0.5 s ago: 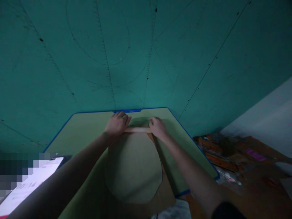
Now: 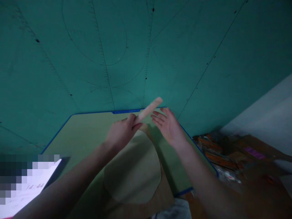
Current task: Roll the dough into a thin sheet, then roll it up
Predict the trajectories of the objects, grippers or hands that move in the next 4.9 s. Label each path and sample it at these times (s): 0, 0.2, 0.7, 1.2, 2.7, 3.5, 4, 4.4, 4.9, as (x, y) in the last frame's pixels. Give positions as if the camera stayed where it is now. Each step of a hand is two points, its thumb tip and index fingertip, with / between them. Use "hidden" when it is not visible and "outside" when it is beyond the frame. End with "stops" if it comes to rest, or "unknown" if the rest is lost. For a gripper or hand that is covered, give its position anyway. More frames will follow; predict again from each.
wooden rolling pin: (142, 115) (154, 133) (157, 152) (141, 155) (125, 151) (139, 172) (146, 187) (145, 179) (135, 162)
left hand: (137, 125)/(133, 124) (152, 139)/(147, 139) (146, 171)/(138, 172) (120, 185)/(118, 182) (108, 162)/(105, 159) (121, 173)/(125, 171) (137, 199)/(142, 183) (138, 197)/(148, 175) (115, 176)/(125, 157)
right hand: (166, 107)/(162, 109) (173, 102)/(172, 116) (195, 111)/(197, 127) (195, 113)/(185, 120) (150, 132)/(149, 129) (157, 155)/(152, 148) (166, 162)/(161, 156) (155, 144)/(153, 141) (139, 122)/(137, 124)

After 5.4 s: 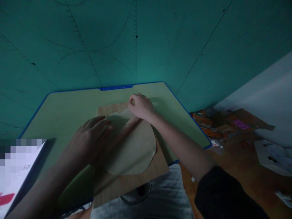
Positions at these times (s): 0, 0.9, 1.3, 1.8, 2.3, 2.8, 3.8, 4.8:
wooden rolling pin: (120, 136) (144, 142) (130, 129) (136, 136) (135, 137) (137, 145) (138, 152) (140, 161)
left hand: (111, 128)/(110, 123) (166, 183)/(163, 154) (125, 129)/(118, 113) (121, 142)/(131, 135) (128, 138)/(128, 127) (131, 169)/(129, 139) (128, 183)/(128, 150) (123, 189)/(124, 159)
right hand: (131, 102)/(129, 104) (156, 118)/(153, 109) (153, 113)/(150, 109) (163, 135)/(157, 123) (158, 130)/(154, 122) (162, 149)/(156, 131) (166, 153)/(156, 140) (169, 171)/(165, 153)

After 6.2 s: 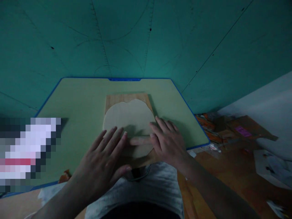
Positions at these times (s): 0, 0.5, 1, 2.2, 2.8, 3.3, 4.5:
wooden rolling pin: (138, 141) (137, 140) (138, 143) (119, 142) (121, 137) (121, 135) (131, 136)
left hand: (130, 165)/(129, 134) (132, 164)/(129, 134) (109, 157)/(126, 141) (100, 164)/(108, 143) (109, 156)/(110, 133) (105, 136)/(105, 139) (122, 135)/(119, 118)
right hand: (151, 132)/(149, 123) (150, 134)/(147, 122) (164, 139)/(165, 120) (134, 133)/(132, 121) (138, 124)/(134, 114) (137, 118)/(134, 109) (141, 132)/(142, 115)

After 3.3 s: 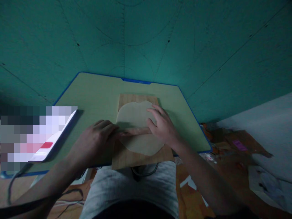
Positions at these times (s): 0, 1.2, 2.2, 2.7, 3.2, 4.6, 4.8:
wooden rolling pin: (132, 131) (141, 134) (140, 145) (143, 134) (135, 146) (140, 142) (134, 148)
left hand: (120, 131)/(117, 133) (135, 132)/(132, 116) (124, 161)/(133, 137) (138, 129)/(136, 114) (121, 162)/(124, 136) (136, 142)/(133, 120) (125, 165)/(124, 135)
right hand: (148, 118)/(146, 110) (151, 131)/(152, 116) (153, 152)/(152, 131) (154, 142)/(154, 127) (149, 176)/(145, 152) (139, 162)/(149, 135) (139, 186)/(145, 154)

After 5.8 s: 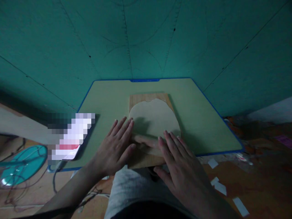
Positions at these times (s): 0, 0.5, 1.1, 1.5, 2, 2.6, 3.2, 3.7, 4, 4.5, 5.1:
wooden rolling pin: (147, 141) (153, 124) (146, 141) (143, 140) (140, 139) (148, 136) (148, 135) (145, 147) (145, 138) (144, 154) (134, 138)
left hand: (132, 144)/(136, 121) (146, 109)/(146, 102) (112, 125)/(114, 120) (107, 129)/(108, 118) (108, 124)/(108, 119) (137, 140)/(137, 120) (130, 138)/(136, 121) (117, 171)/(129, 145) (126, 134)/(130, 117) (126, 169)/(129, 147) (118, 151)/(122, 136)
right hand: (154, 163)/(157, 137) (165, 121)/(161, 116) (161, 155)/(156, 136) (160, 154)/(157, 135) (158, 154)/(158, 133) (158, 140)/(159, 123) (160, 133)/(159, 119) (159, 164)/(159, 140) (157, 136)/(156, 123) (163, 173)/(159, 149) (144, 122)/(142, 114)

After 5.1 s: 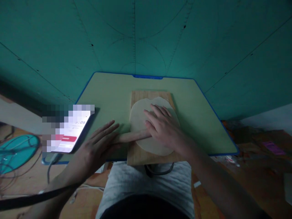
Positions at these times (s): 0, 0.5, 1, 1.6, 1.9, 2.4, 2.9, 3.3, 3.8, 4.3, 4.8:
wooden rolling pin: (135, 136) (130, 137) (121, 148) (131, 150) (141, 129) (143, 129) (142, 150) (146, 136) (153, 117) (153, 104) (154, 104)
left hand: (117, 147)/(122, 132) (120, 145)/(121, 125) (95, 151)/(83, 126) (109, 161)/(120, 147) (120, 133)/(129, 125) (131, 109)/(130, 104) (129, 157)/(128, 130) (138, 130)/(133, 113) (152, 113)/(150, 101) (151, 81)/(146, 85) (152, 87)/(146, 83)
right hand: (146, 120)/(144, 111) (144, 121)/(141, 110) (144, 136)/(141, 123) (141, 153)/(141, 134) (160, 120)/(152, 109) (161, 115)/(157, 106) (151, 164)/(153, 139) (154, 128)/(159, 113) (158, 114)/(161, 104) (165, 90)/(167, 90) (166, 91)/(167, 89)

